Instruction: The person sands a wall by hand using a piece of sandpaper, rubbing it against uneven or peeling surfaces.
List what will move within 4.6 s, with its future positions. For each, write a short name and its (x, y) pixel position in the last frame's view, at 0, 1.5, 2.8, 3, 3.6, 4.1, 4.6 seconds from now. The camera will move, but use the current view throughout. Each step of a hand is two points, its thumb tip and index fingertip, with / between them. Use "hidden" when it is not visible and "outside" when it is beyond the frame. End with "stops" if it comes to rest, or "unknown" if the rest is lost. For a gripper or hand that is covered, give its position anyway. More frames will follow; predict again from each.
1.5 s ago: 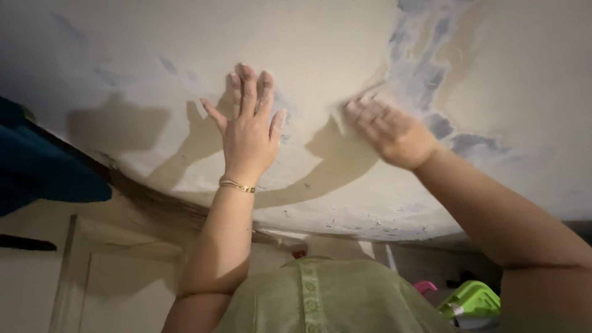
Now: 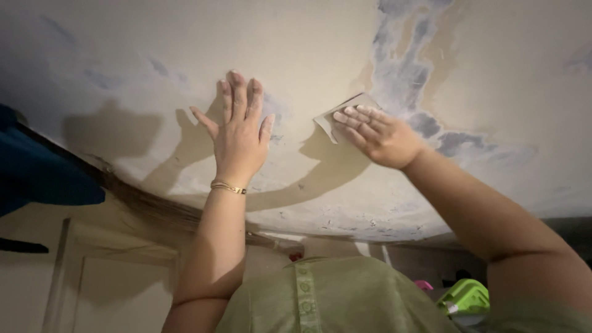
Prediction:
piece of sandpaper: (352, 117) (373, 57) (363, 80) (377, 42) (368, 75) (372, 83) (372, 78)
left hand: (272, 118)/(257, 82) (352, 75)/(384, 42) (367, 90)/(390, 64) (370, 64)/(392, 34) (367, 82)/(391, 55) (369, 87)/(392, 61) (373, 85)/(391, 58)

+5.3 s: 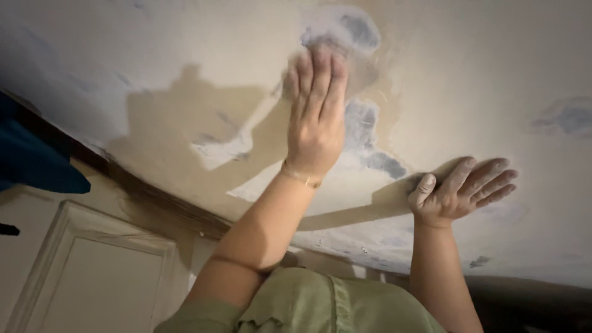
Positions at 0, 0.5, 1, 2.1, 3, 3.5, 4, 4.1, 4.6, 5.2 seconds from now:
piece of sandpaper: (329, 72) (330, 56) (334, 60) (327, 73) (337, 60) (336, 65) (319, 78) (309, 122) (303, 144) (302, 137)
left hand: (327, 100)/(333, 71) (324, 92)/(335, 61) (330, 91)/(339, 62) (324, 99)/(336, 70) (336, 90)/(348, 60) (334, 94)/(344, 65) (320, 103)/(324, 79) (317, 132)/(322, 112) (314, 144)/(317, 127) (311, 143)/(315, 124)

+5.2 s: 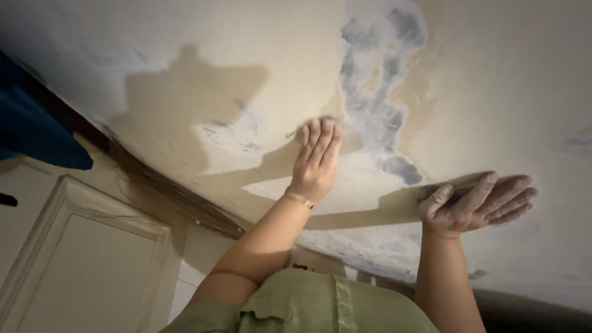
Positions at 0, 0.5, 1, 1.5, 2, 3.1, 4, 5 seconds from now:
piece of sandpaper: (323, 135) (325, 138) (324, 134) (366, 127) (398, 114) (438, 65) (406, 109) (354, 189)
left hand: (331, 142)/(338, 123) (330, 142)/(338, 124) (328, 141)/(335, 122) (371, 135)/(385, 118) (404, 123)/(419, 98) (423, 105)/(449, 73) (403, 125)/(421, 99) (344, 188)/(351, 188)
right hand: (452, 192)/(497, 174) (453, 192)/(499, 174) (453, 191)/(497, 173) (452, 192)/(497, 175) (453, 190)/(497, 173) (454, 190)/(497, 174) (454, 192)/(496, 174) (371, 215)/(382, 192)

